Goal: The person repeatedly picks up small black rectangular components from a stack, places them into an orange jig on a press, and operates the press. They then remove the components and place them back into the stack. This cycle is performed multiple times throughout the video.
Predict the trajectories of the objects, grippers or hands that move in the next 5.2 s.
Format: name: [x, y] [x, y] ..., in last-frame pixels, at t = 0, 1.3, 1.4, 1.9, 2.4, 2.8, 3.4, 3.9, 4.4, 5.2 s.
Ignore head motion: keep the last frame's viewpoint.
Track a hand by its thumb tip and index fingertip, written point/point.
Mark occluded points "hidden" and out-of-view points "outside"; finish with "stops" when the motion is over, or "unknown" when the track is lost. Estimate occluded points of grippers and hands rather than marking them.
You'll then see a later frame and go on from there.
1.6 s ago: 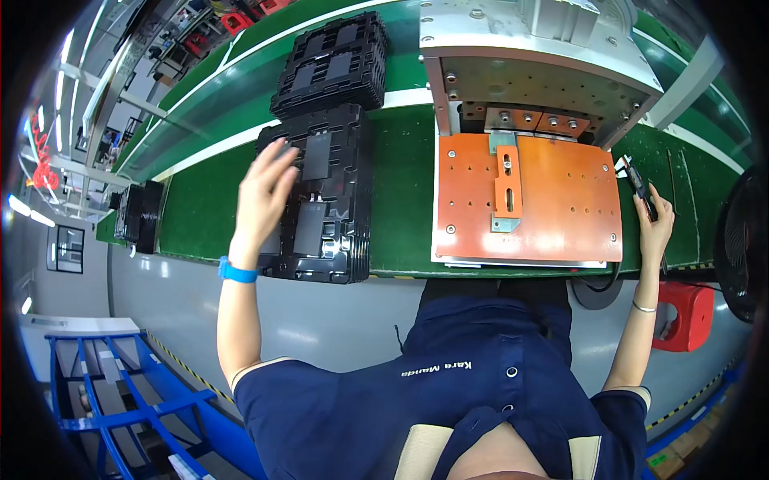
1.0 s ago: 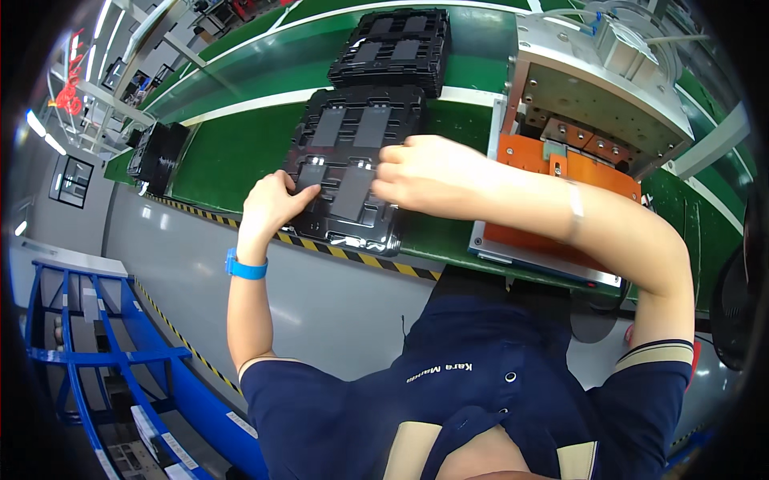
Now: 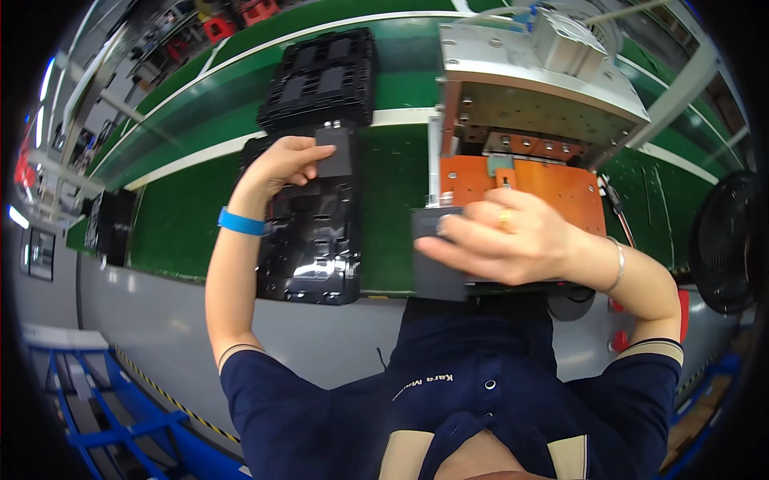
black rectangular battery cell: [439, 253] [536, 220] [535, 222] [536, 221] [536, 218] [532, 187] [532, 191] [532, 190] [541, 183] [259, 202]
left hand: [331, 146]/[314, 163] [488, 322]/[537, 272] [489, 322]/[537, 272] [490, 322]/[534, 273] [487, 324]/[524, 272] [503, 295]/[518, 234] [499, 297]/[522, 237] [498, 294]/[522, 235] [500, 285]/[524, 230] [253, 202]/[243, 176]
right hand: [469, 252]/[441, 239] [548, 209]/[549, 189] [547, 216]/[547, 200] [544, 216]/[533, 196] [548, 240]/[552, 201] [534, 240]/[543, 209] [532, 240]/[541, 212] [531, 239]/[542, 210] [581, 197]/[567, 171] [407, 195]/[402, 177]

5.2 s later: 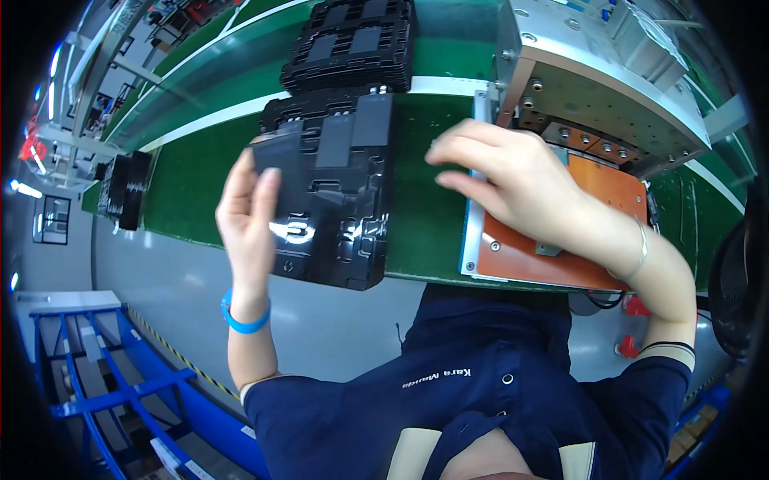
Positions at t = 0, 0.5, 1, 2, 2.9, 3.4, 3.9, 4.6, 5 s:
black rectangular battery cell: [279, 174] [277, 216] [275, 215] [289, 144] stops
black rectangular battery cell: [373, 119] [369, 119] [478, 215] [583, 219] [581, 223] [580, 223] [582, 223] [577, 190] [573, 193]
left hand: [272, 173]/[262, 143] [267, 228]/[273, 206] [289, 224]/[275, 206] [501, 300]/[550, 249] [532, 316]/[574, 262] [533, 314]/[571, 263] [530, 315]/[571, 264] [538, 309]/[566, 234] [535, 311]/[570, 236]
right hand: [451, 179]/[447, 158] [384, 133]/[376, 127] [509, 227]/[475, 204] [591, 200]/[590, 183] [591, 210]/[591, 192] [594, 206]/[592, 182] [591, 215]/[591, 183] [574, 242]/[583, 210] [570, 245]/[579, 212]

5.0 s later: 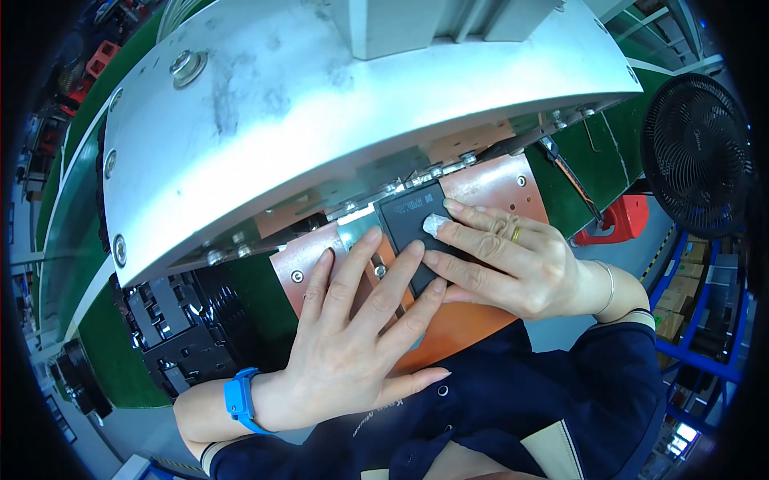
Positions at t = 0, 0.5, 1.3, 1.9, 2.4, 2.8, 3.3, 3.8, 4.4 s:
black rectangular battery cell: [418, 235] [419, 237] [419, 236] [433, 235] [502, 250] [400, 347] [316, 269] [308, 282] [303, 280]
digital caliper: [565, 172] [565, 172] [565, 172] [565, 172] [565, 172] [565, 172] [549, 146] [542, 208] [466, 228]
left hand: [436, 376]/[438, 288] [439, 379]/[435, 294] [436, 363]/[434, 286] [432, 352]/[445, 284] [420, 369]/[431, 353] [409, 360]/[423, 359] [349, 277]/[340, 252] [339, 285]/[349, 253] [324, 283]/[334, 247]
right hand: [445, 290]/[438, 253] [446, 292]/[439, 254] [445, 287]/[438, 249] [502, 243]/[484, 173] [527, 265]/[535, 199] [509, 295]/[517, 304] [558, 164]/[563, 154] [541, 239]/[574, 188] [485, 252]/[504, 202]

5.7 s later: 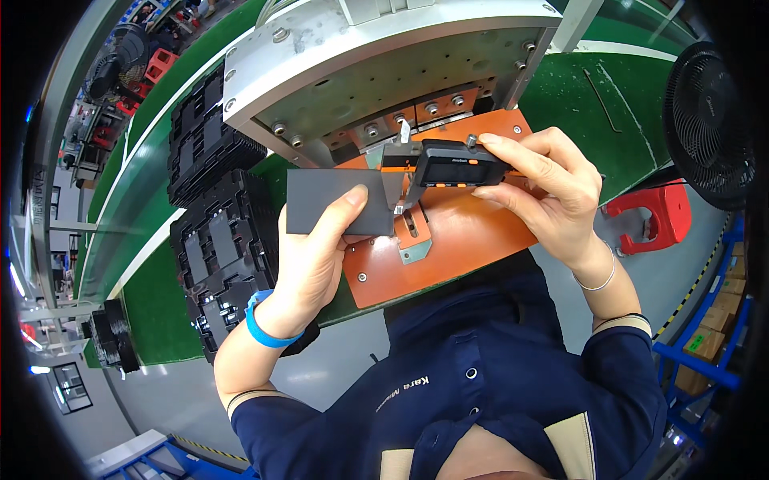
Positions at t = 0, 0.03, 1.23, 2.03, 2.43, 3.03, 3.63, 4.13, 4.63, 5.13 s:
black rectangular battery cell: [215, 320] [215, 320] [215, 320] [186, 314] [168, 168] [192, 145] [186, 154] [178, 164] stops
black rectangular battery cell: [340, 202] [340, 201] [251, 305] [232, 299] [206, 142] [218, 118] [208, 132] stops
digital caliper: [464, 166] [464, 165] [578, 125] [578, 137] [581, 142] stops
black plastic tray: [222, 271] [222, 271] [222, 271] [208, 264] [188, 132] [205, 113] [198, 124] stops
left hand: [350, 193]/[358, 178] [351, 192]/[358, 178] [226, 324]/[202, 311] [163, 318]/[155, 300] [145, 187]/[141, 178] [184, 150]/[181, 143] [208, 130]/[203, 116] [170, 196]/[163, 188] [168, 216]/[166, 211] [167, 219]/[165, 216]
right hand: [484, 191]/[484, 137] [484, 191]/[484, 136] [576, 130]/[580, 114] [563, 151]/[565, 135] [572, 152]/[575, 135] [630, 453]/[657, 459] [626, 478]/outside unknown

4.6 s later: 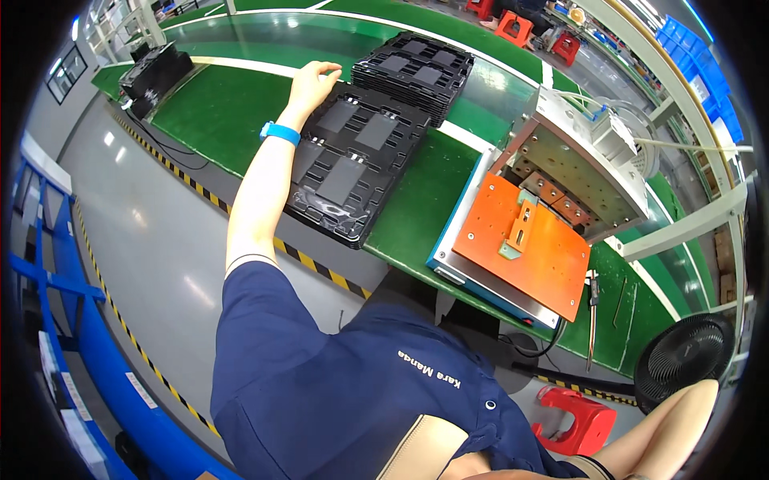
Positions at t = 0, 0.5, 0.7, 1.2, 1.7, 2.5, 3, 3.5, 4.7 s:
left hand: [338, 72]/[337, 68] [330, 73]/[328, 70] [329, 74]/[326, 71] [322, 75]/[320, 71] [326, 77]/[323, 73] [327, 77]/[325, 73] [321, 80]/[319, 76] [323, 80]/[321, 76] [326, 84]/[324, 81]

